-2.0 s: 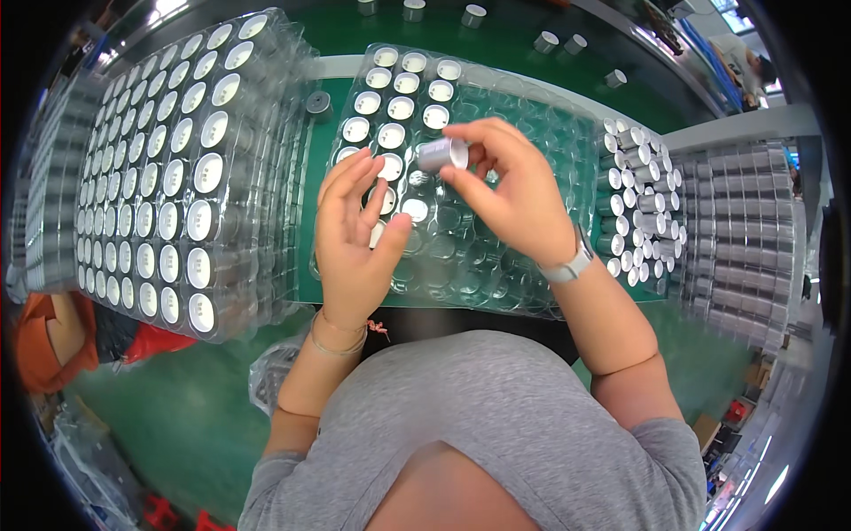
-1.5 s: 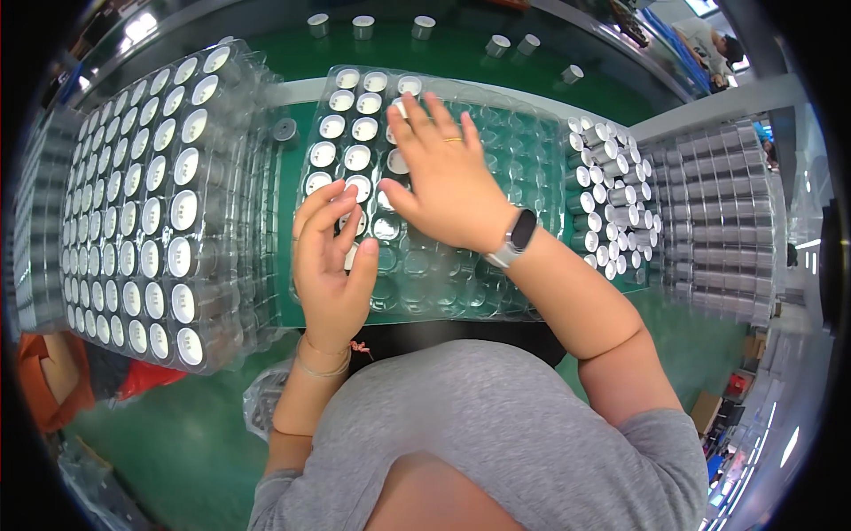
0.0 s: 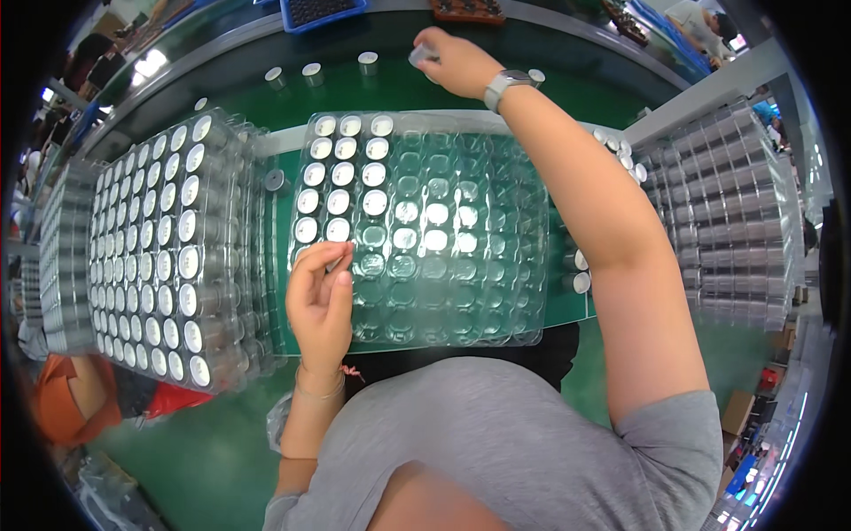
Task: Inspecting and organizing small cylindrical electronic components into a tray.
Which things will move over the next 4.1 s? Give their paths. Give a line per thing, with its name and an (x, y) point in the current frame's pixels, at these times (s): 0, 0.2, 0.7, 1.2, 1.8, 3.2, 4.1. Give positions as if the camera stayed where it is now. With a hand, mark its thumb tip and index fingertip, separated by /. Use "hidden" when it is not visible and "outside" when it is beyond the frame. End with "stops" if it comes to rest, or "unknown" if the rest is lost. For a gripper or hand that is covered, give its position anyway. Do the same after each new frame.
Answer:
silver cylinder with white cap: hidden (409, 159) (460, 280) (458, 250) (447, 264) (446, 270) (449, 258)
silver cylinder with white cap: (422, 56) (393, 118) (434, 273) (427, 269) (420, 272) (413, 282) (420, 274)
left hand: (344, 277)/(337, 251) (347, 277)/(332, 246) (407, 278)/(408, 249) (420, 290)/(407, 246) (425, 293)/(412, 254) (429, 294)/(417, 260) (424, 292)/(397, 245)
right hand: (416, 65)/(416, 43) (390, 134)/(390, 109) (441, 288)/(432, 248) (455, 271)/(444, 233) (454, 273)/(442, 244) (452, 281)/(430, 254) (454, 275)/(442, 240)

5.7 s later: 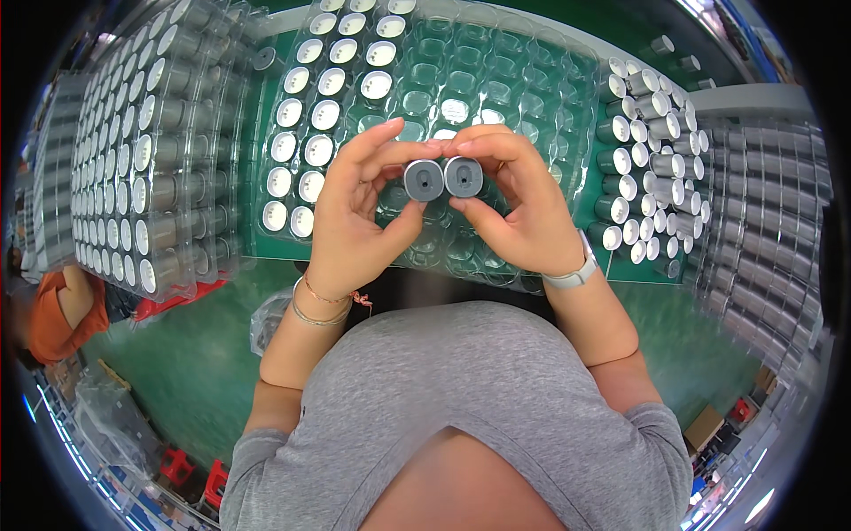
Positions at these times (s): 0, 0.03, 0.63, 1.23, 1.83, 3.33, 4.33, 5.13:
silver cylinder with white cap: (463, 177) (463, 177) (464, 167) (464, 177) (460, 160) (378, 110) hidden hidden
silver cylinder with white cap: (423, 179) (423, 179) (424, 169) (425, 180) (424, 161) (313, 155) (353, 140) hidden
left hand: (419, 204)/(399, 117) (418, 204)/(399, 117) (426, 202)/(405, 123) (421, 201)/(413, 131) (423, 175)/(416, 129) (331, 179)/(287, 141) (335, 185)/(260, 135) (301, 187)/(253, 144)
right hand: (460, 203)/(459, 149) (460, 203)/(459, 148) (457, 197)/(462, 130) (461, 201)/(466, 122) (463, 168)/(459, 138) (374, 133)/(371, 90) (371, 165)/(356, 120) (343, 241)/(338, 134)

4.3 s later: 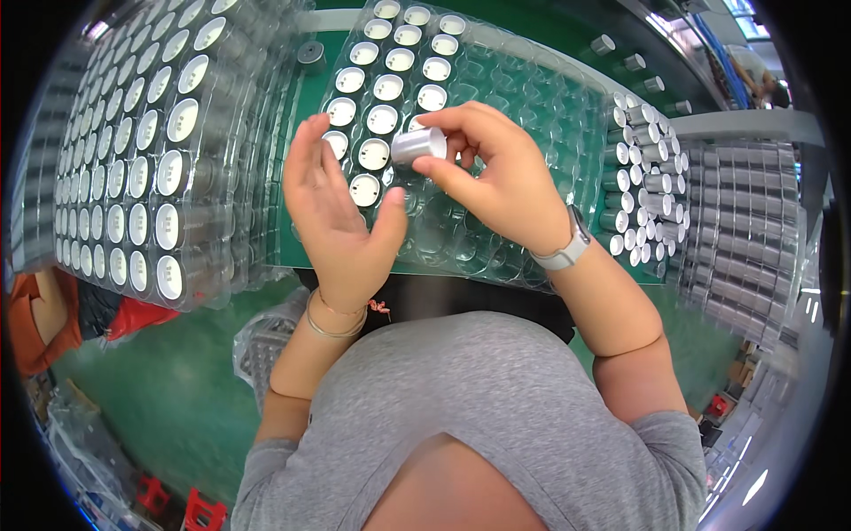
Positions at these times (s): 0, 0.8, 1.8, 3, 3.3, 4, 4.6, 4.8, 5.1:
silver cylinder with white cap: hidden (656, 67) hidden (539, 188) (534, 187) (529, 189) stops
silver cylinder with white cap: hidden (623, 46) (573, 30) (513, 181) (515, 184) (506, 187) stops
left hand: (398, 189)/(330, 125) (365, 187)/(319, 134) (366, 188)/(349, 147) (475, 197)/(482, 160) (490, 211)/(494, 161) (490, 214)/(491, 165) stops
right hand: (433, 173)/(420, 127) (387, 249)/(389, 140) (576, 43)/(565, 15) (544, 184)/(532, 162) (522, 211)/(527, 165) (519, 213)/(521, 165) stops

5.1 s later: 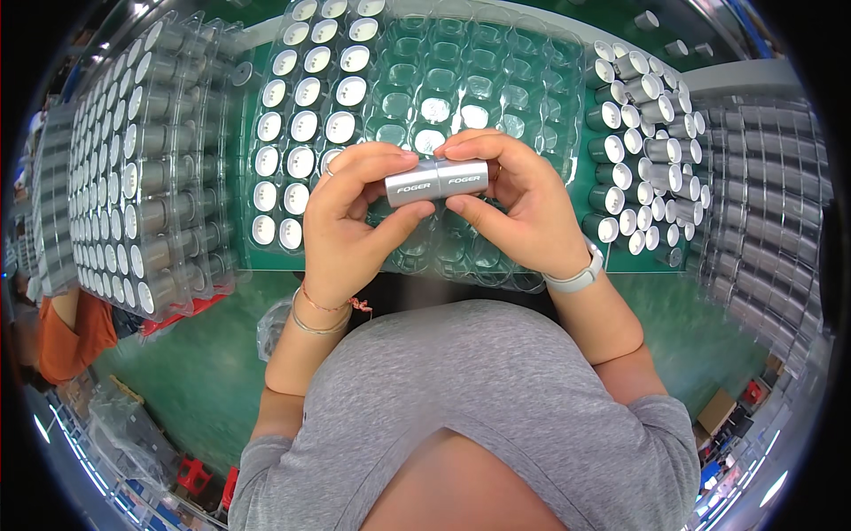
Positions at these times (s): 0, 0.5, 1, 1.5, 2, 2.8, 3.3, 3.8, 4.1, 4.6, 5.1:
left hand: (423, 209)/(413, 161) (414, 215)/(405, 174) (417, 207)/(338, 111) (414, 210)/(348, 119) (417, 211)/(362, 124) (416, 214)/(367, 129) (403, 214)/(383, 148) (416, 209)/(403, 138) (417, 213)/(390, 135) stops
right hand: (455, 203)/(448, 154) (464, 204)/(454, 172) (459, 200)/(451, 144) (455, 208)/(443, 153) (457, 205)/(446, 150) (457, 206)/(444, 154) (464, 203)/(445, 151) (456, 216)/(457, 171) (456, 215)/(457, 174) (455, 210)/(451, 150) (452, 211)/(449, 146)

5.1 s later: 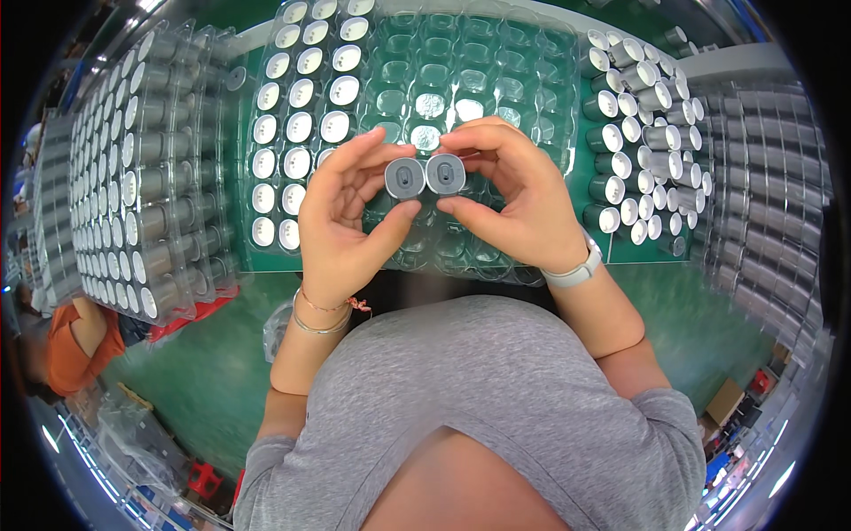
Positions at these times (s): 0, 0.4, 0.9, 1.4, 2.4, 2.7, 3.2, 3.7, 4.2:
silver cylinder with white cap: (445, 174) (444, 177) (472, 163) (332, 208) (315, 209) (315, 209) (315, 209) (315, 209) hidden
silver cylinder with white cap: (404, 178) (410, 193) (339, 182) (271, 176) (267, 184) (264, 181) (275, 175) (335, 241) hidden
left hand: (412, 210)/(381, 129) (407, 188)/(405, 156) (354, 207)/(305, 173) (275, 197)/(216, 180) (275, 203)/(201, 197) (274, 199)/(200, 192) (285, 196)/(218, 181) (226, 263)/(198, 204) (216, 260)/(207, 195)
right hand: (450, 205)/(443, 141) (449, 180)/(441, 151) (464, 171)/(459, 111) (341, 226)/(326, 191) (330, 170)/(336, 78) (305, 48)/outside (301, 181)/(282, 135) (344, 257)/(338, 227) (338, 303)/(301, 211)

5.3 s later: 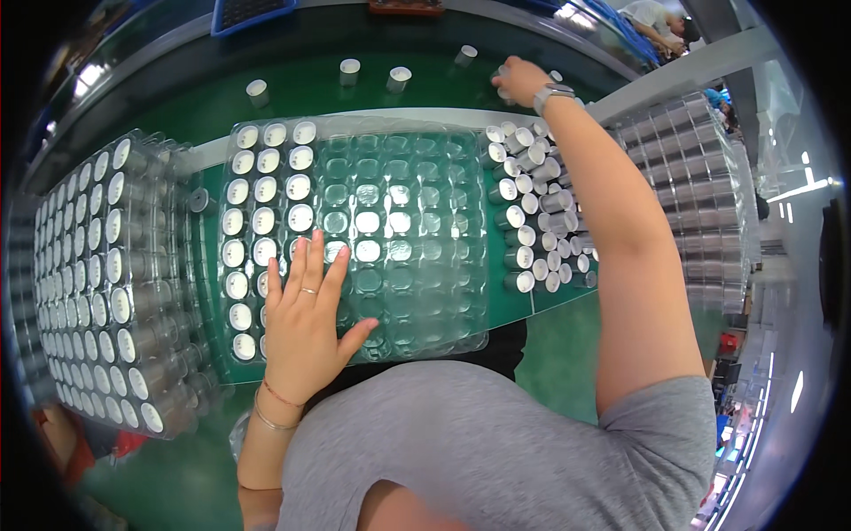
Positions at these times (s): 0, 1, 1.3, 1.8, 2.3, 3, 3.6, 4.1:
silver cylinder with white cap: (504, 80) hidden hidden (386, 264) (341, 275) (348, 276) stops
silver cylinder with white cap: hidden (363, 36) outside (415, 219) (398, 244) (403, 252) (387, 265) (387, 269)
left hand: (364, 320)/(339, 251) (364, 315)/(337, 251) (357, 313)/(329, 246) (366, 295)/(340, 230) (331, 273)/(330, 252) (366, 293)/(347, 254) stops
right hand: (492, 78)/(504, 67) (355, 36)/(367, 27) outside/(368, 1) (439, 189)/(369, 229) (404, 252)/(390, 222) (406, 259)/(397, 229) (390, 288)/(375, 225) (390, 290)/(373, 229)

